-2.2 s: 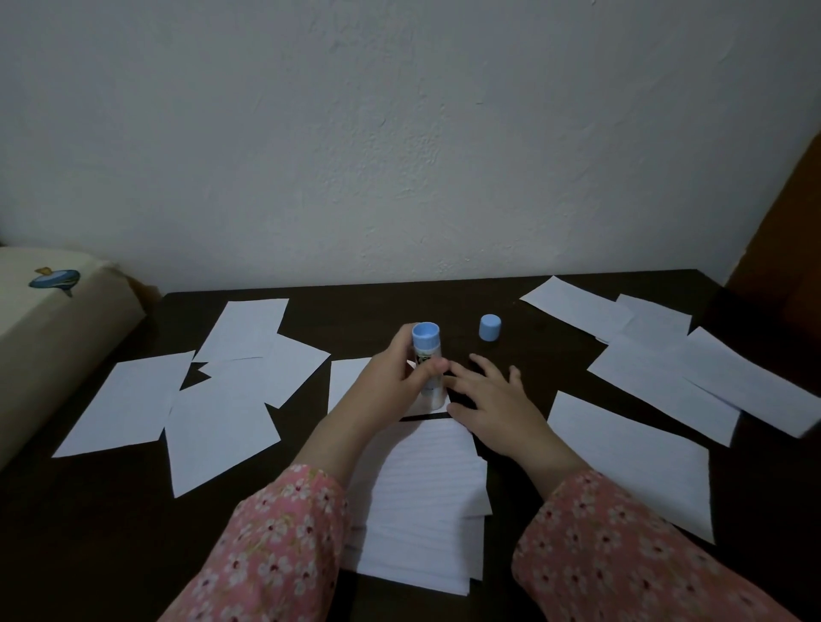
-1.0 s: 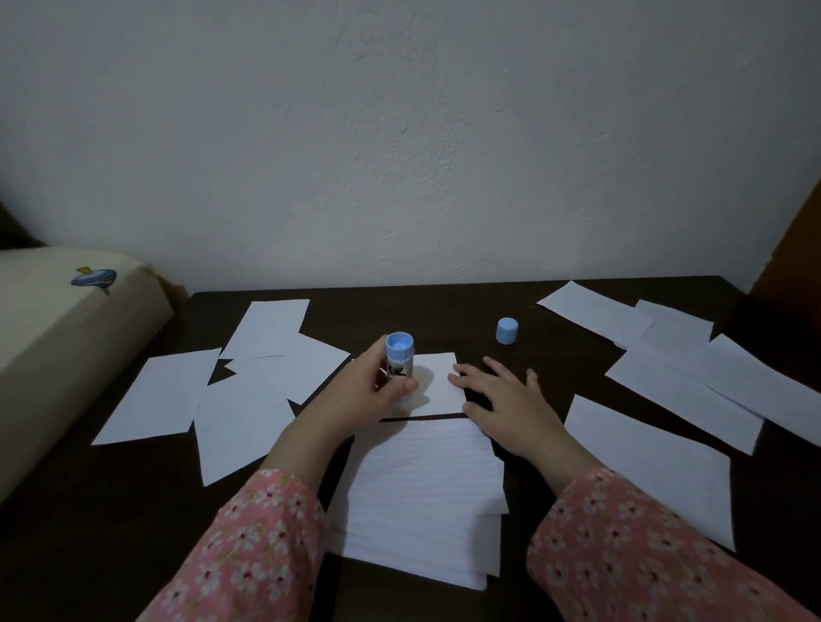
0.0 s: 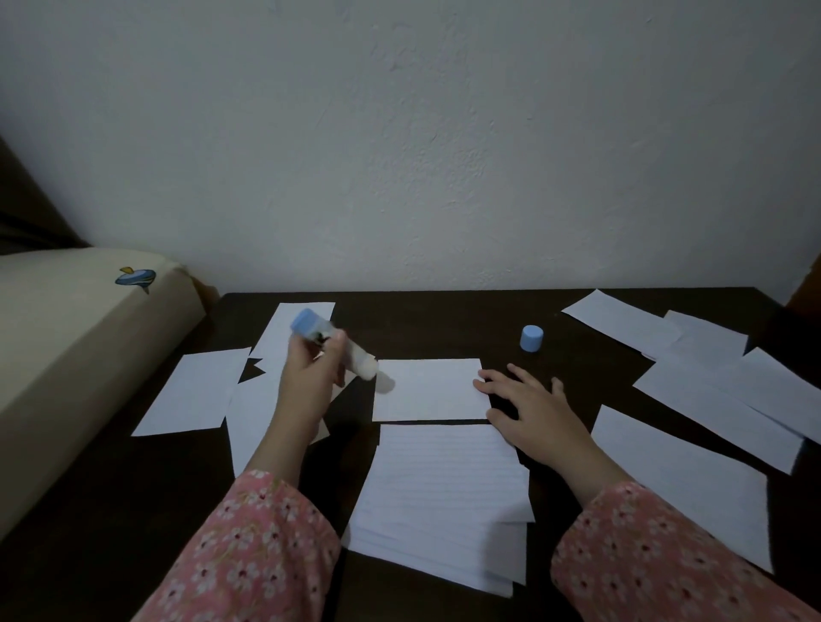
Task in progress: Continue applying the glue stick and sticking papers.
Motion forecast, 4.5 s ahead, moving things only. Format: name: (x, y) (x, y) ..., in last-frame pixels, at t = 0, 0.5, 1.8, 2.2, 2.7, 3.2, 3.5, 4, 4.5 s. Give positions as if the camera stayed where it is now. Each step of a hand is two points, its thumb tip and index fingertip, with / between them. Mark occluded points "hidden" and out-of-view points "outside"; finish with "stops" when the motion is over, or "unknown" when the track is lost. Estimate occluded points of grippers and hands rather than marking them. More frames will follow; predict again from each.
glue stick with blue base: (335, 344) (452, 330) (410, 328) (390, 329) (356, 328) (405, 377) (410, 347) (467, 346) (484, 357)
small white paper piece: (431, 390) (431, 390) (431, 390) (431, 390) (448, 367) (458, 366) (458, 379) (489, 369) (477, 359)
left hand: (341, 332)/(332, 323) (465, 343)/(449, 312) (419, 345)/(411, 307) (400, 341)/(388, 309) (361, 327)/(340, 321) (413, 373)/(406, 374) (418, 340)/(407, 340) (484, 344)/(470, 329) (503, 357)/(493, 342)
right hand: (487, 402)/(472, 373) (485, 408)/(475, 379) (487, 407)/(476, 379) (486, 408)/(477, 382) (480, 395)/(476, 372) (485, 396)/(486, 374) (495, 389)/(487, 366) (500, 385)/(500, 357) (499, 387)/(493, 365)

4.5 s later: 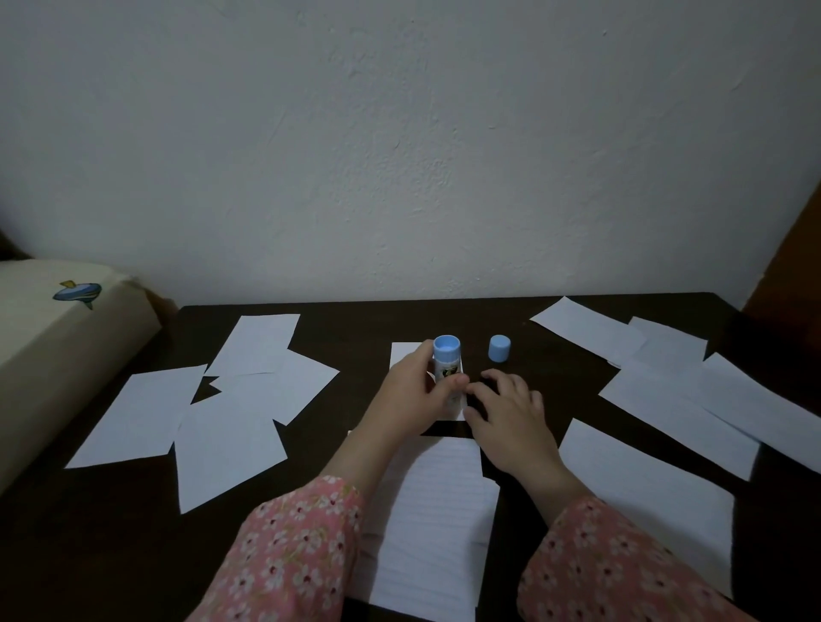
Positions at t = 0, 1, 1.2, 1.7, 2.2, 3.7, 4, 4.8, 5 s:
glue stick with blue base: (448, 371) (392, 371) (382, 368) (384, 317) (446, 323) (334, 339) (331, 335) (346, 360) (344, 361)
small white paper piece: (413, 359) (413, 359) (413, 359) (413, 359) (413, 359) (413, 359) (413, 359) (434, 382) (434, 382)
left hand: (467, 370)/(457, 354) (410, 368)/(401, 343) (397, 361)/(386, 343) (397, 324)/(375, 300) (452, 334)/(444, 308) (329, 353)/(326, 349) (328, 347)/(339, 345) (365, 381)/(337, 346) (363, 371)/(300, 334)
right hand: (466, 400)/(460, 377) (466, 402)/(459, 379) (466, 404)/(460, 380) (457, 381)/(461, 353) (460, 384)/(458, 351) (459, 384)/(459, 353) (460, 385)/(461, 353) (456, 384)/(478, 369) (453, 389)/(480, 377)

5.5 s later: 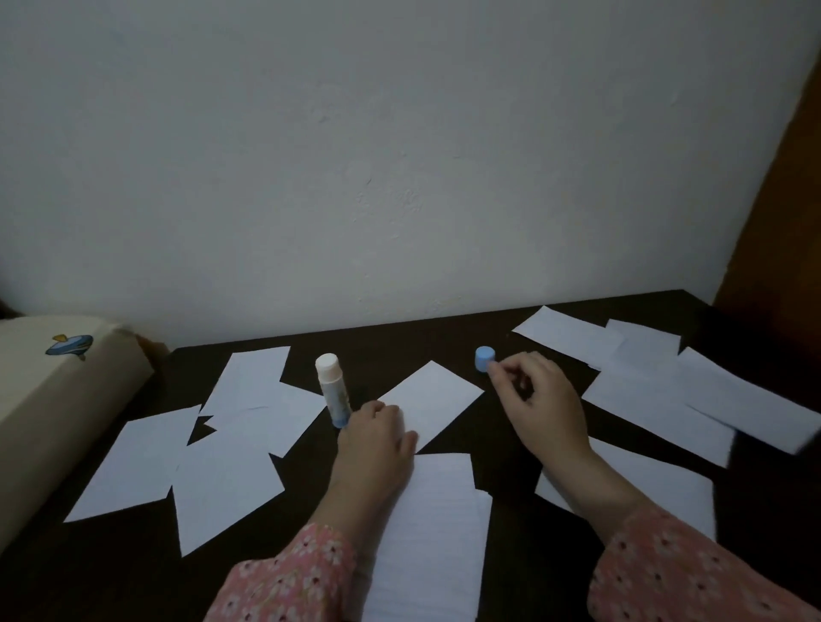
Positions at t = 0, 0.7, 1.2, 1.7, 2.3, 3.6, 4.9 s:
small white paper piece: (430, 401) (439, 412) (434, 417) (415, 438) (415, 438) hidden hidden
lined white paper sheet: (652, 489) (649, 486) (579, 441) (484, 397) (446, 397) (439, 419) (439, 419)
left hand: (417, 419)/(405, 402) (411, 434)/(408, 408) (404, 436)/(406, 407) (417, 403)/(421, 403) (411, 423)/(410, 423) (396, 420)/(386, 412) (441, 402)/(436, 367)
right hand: (488, 364)/(493, 375) (536, 432)/(556, 399) (479, 407)/(475, 394) (397, 387)/(394, 375) (484, 389)/(492, 387) (478, 396)/(492, 376) (439, 393)/(432, 361)

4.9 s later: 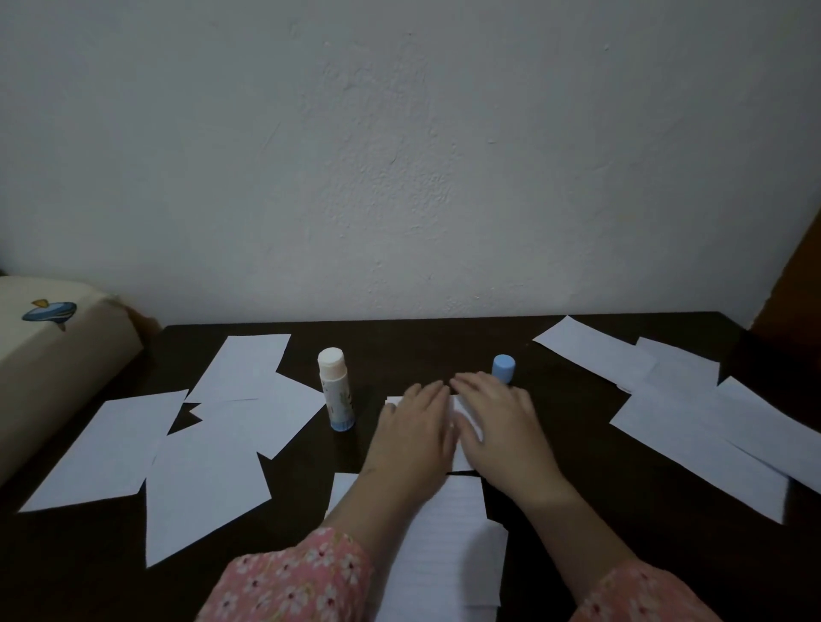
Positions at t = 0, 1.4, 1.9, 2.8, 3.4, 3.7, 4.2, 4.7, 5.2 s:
glue stick with blue base: (336, 389) (336, 389) (336, 389) (337, 378) (235, 415) (233, 424) (223, 426) (161, 431) (190, 424)
lined white paper sheet: (452, 433) (444, 436) (444, 436) (439, 426) (375, 436) (390, 490) (396, 493) (396, 500) (396, 500)
small white paper piece: (275, 410) (275, 410) (275, 410) (275, 410) (275, 410) (275, 410) (275, 410) (250, 415) (288, 403)
left hand: (456, 416)/(452, 375) (426, 443)/(423, 408) (382, 422)/(387, 413) (355, 392)/(337, 378) (262, 444)/(222, 437) (269, 453)/(221, 449) (259, 448)/(218, 436) (201, 451)/(162, 445) (227, 455)/(180, 447)
right hand: (454, 405)/(449, 367) (465, 442)/(465, 400) (479, 437)/(492, 404) (465, 422)/(488, 392) (393, 436)/(425, 371) (402, 510)/(438, 407) (398, 519)/(424, 457) (265, 425)/(271, 406) (311, 432)/(317, 405)

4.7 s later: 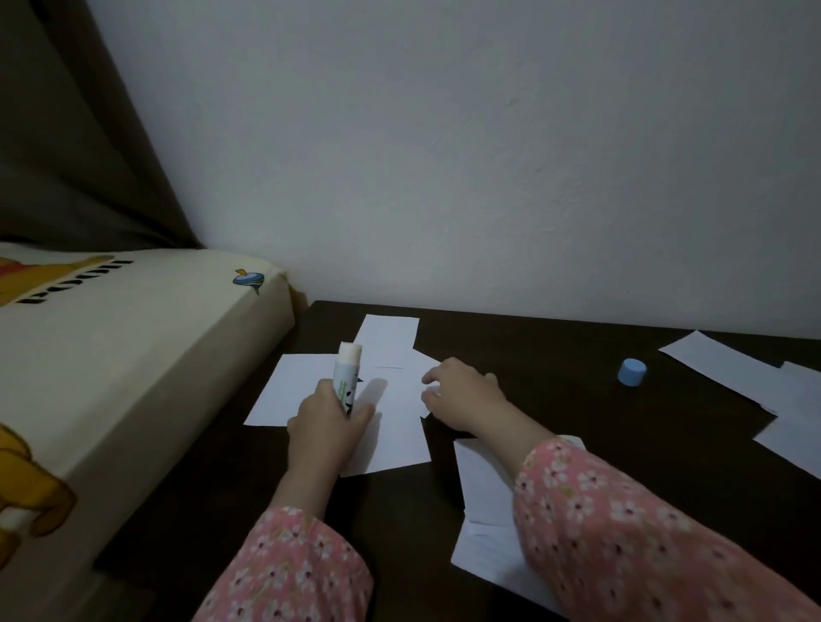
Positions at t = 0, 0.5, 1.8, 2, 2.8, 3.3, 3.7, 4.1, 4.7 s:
glue stick with blue base: (345, 380) (362, 379) (512, 343) (533, 365) (583, 383) (574, 382) (547, 376) (518, 369) (487, 362)
small white paper piece: (410, 378) (439, 374) (561, 385) stops
left hand: (372, 401)/(340, 392) (386, 409)/(350, 396) (522, 347)/(501, 343) (539, 349)/(528, 348) (603, 388)/(601, 380) (587, 389)/(592, 360) (561, 384)/(559, 358) (529, 376)/(527, 355) (502, 367)/(496, 345)
right hand: (423, 388)/(421, 374) (455, 401)/(455, 381) (581, 413)/(573, 379) (580, 419)/(567, 388) stops

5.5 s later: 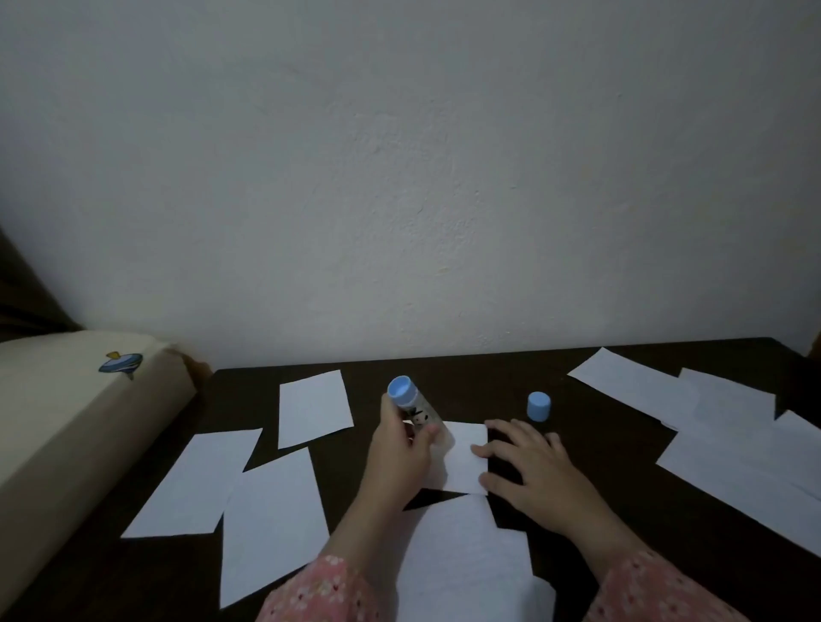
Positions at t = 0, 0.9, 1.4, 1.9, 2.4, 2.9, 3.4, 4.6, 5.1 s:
glue stick with blue base: (418, 410) (455, 392) (390, 391) (324, 382) (380, 407) (385, 410) (431, 421) (446, 424) (461, 431)
small white paper piece: (453, 458) (453, 458) (453, 458) (435, 445) (446, 427) (436, 434) (450, 458) (451, 436) (451, 436)
left hand: (435, 420)/(412, 389) (460, 409)/(457, 376) (398, 405)/(392, 375) (346, 383)/(311, 369) (399, 406)/(369, 390) (403, 413)/(377, 391) (451, 433)/(433, 402) (462, 432)/(444, 400) (472, 445)/(458, 406)
right hand: (478, 471)/(467, 439) (475, 473)/(466, 443) (476, 472)/(468, 442) (474, 475)/(471, 445) (486, 450)/(488, 409) (481, 457)/(471, 430) (487, 455)/(470, 428) (490, 454)/(476, 437) (485, 466)/(478, 455)

